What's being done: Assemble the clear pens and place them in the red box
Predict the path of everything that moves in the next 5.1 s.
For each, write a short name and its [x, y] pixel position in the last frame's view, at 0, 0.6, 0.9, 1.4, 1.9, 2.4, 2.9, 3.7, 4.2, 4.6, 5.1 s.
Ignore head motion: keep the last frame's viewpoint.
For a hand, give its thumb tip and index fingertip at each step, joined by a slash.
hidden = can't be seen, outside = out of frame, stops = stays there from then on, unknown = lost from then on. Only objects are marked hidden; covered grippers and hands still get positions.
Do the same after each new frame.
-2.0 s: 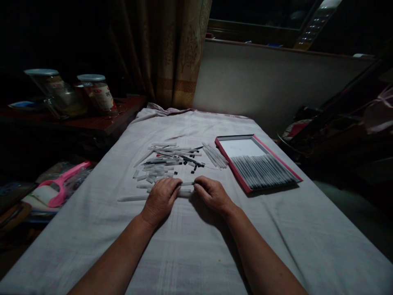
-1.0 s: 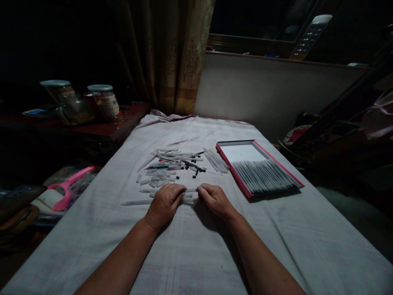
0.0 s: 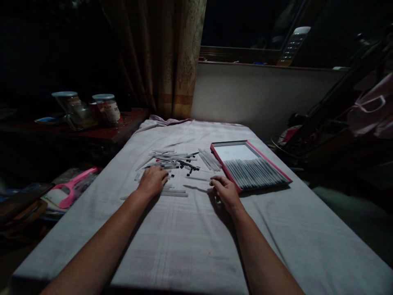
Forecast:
clear pen: [200, 179] [195, 183] [193, 185] [190, 192] [205, 173] [257, 171] hidden hidden hidden hidden hidden
black ink refill: hidden hidden hidden hidden hidden hidden hidden [193, 162] [203, 163] [195, 176] [194, 178]
clear pen cap: hidden [175, 183] [177, 187] [179, 191] hidden hidden hidden hidden hidden hidden hidden
left hand: [167, 177]/[168, 178] [178, 187]/[178, 185] [179, 190]/[179, 187] [181, 194]/[181, 194] [180, 187]/[180, 177] [175, 187]/[177, 182] [170, 195]/[175, 188] [174, 185]/[174, 184] [171, 182]/[177, 177] stops
right hand: [211, 179]/[211, 180] [212, 183]/[209, 181] [210, 183]/[207, 183] [201, 195]/[198, 196] [217, 178]/[214, 180] [254, 174]/[252, 174] [246, 167]/[243, 166] [204, 170]/[204, 170] [215, 164]/[213, 164] [213, 173]/[212, 178] [210, 173]/[209, 178]

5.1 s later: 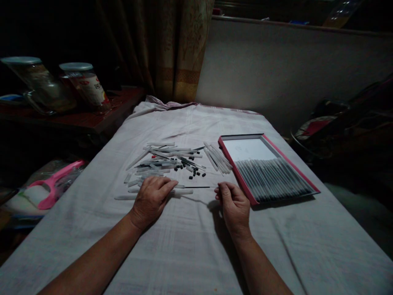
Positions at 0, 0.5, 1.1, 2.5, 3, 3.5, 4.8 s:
clear pen: [176, 186] [177, 187] [176, 185] [183, 190] [184, 193] stops
left hand: [170, 190]/[177, 183] [172, 191]/[179, 184] [172, 189]/[177, 183] [176, 194]/[181, 188] [177, 197]/[182, 191] stops
right hand: [221, 183]/[218, 187] [214, 185]/[211, 187] [205, 177]/[206, 177] [194, 194]/[186, 189] [191, 193]/[190, 203] [192, 194]/[189, 198] [193, 197]/[190, 198]

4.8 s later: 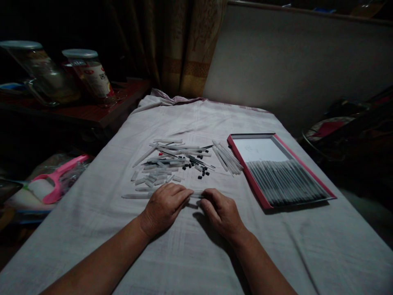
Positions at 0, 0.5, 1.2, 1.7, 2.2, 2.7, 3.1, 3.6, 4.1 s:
clear pen: [196, 195] [196, 189] [201, 186] [210, 180] [204, 190] [200, 193] [197, 201] [196, 197] [296, 177]
clear pen cap: hidden hidden hidden [178, 176] [181, 190] [181, 194] [184, 201] [181, 196] hidden
left hand: [188, 199]/[193, 194] [179, 190]/[179, 187] [175, 179]/[179, 175] [179, 180]/[181, 176] [183, 195]/[183, 192] [184, 199]/[183, 197] [187, 206]/[188, 205] [188, 200]/[186, 199] [189, 197]/[187, 187]
right hand: [204, 199]/[201, 200] [217, 192]/[215, 195] [216, 188]/[217, 188] [228, 184]/[227, 183] [224, 188]/[222, 188] [220, 194]/[216, 193] [215, 202]/[210, 201] [211, 202]/[205, 204] [295, 179]/[292, 179]

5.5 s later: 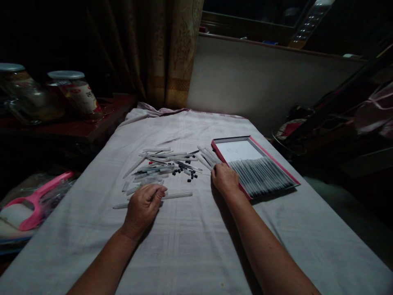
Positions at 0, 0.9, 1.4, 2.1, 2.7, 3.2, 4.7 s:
clear pen: hidden [173, 187] [169, 184] [170, 186] [173, 186] [172, 186] [184, 195]
black ink refill: hidden [189, 167] [192, 167] [194, 182] hidden hidden hidden
left hand: [163, 190]/[165, 191] [165, 192]/[167, 188] [160, 189]/[165, 184] [160, 190]/[165, 185] [166, 192]/[169, 188] [165, 192]/[168, 186] [173, 200]/[179, 195]
right hand: [215, 170]/[216, 170] [202, 174]/[202, 175] [207, 170]/[205, 172] [220, 174]/[219, 176] [202, 187]/[194, 178] [194, 186]/[193, 187] [195, 192]/[193, 195]

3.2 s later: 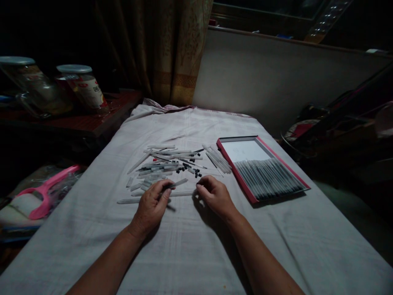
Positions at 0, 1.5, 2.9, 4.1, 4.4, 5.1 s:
clear pen: [176, 184] [188, 194] [188, 193] [208, 190] [211, 180] [206, 183]
left hand: [168, 189]/[171, 184] [176, 198]/[183, 193] [177, 198]/[182, 194] [199, 195]/[205, 187] [190, 171]/[192, 169] [179, 178]/[175, 172]
right hand: [198, 185]/[196, 185] [199, 191]/[196, 194] [199, 195]/[195, 195] [215, 189]/[211, 195] [226, 180]/[222, 183] [221, 187]/[217, 185]

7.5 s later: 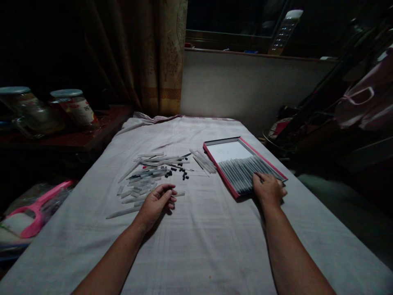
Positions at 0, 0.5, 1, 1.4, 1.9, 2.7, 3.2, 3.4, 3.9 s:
black ink refill: hidden hidden hidden hidden hidden hidden [176, 176] [174, 181] [170, 185]
left hand: [176, 191]/[174, 189] [147, 195]/[150, 192] [157, 201]/[160, 184] [161, 194]/[167, 185] [144, 195]/[147, 189] [142, 192]/[146, 185] [141, 192]/[147, 187] [141, 193]/[147, 187] [143, 195]/[150, 189]
right hand: [256, 175]/[254, 174] [255, 172]/[256, 169] [189, 165]/[187, 159] [190, 166]/[190, 166] [169, 170]/[165, 169] [163, 168]/[164, 169] [194, 174]/[196, 175] [193, 176]/[195, 178] [187, 181]/[188, 182]

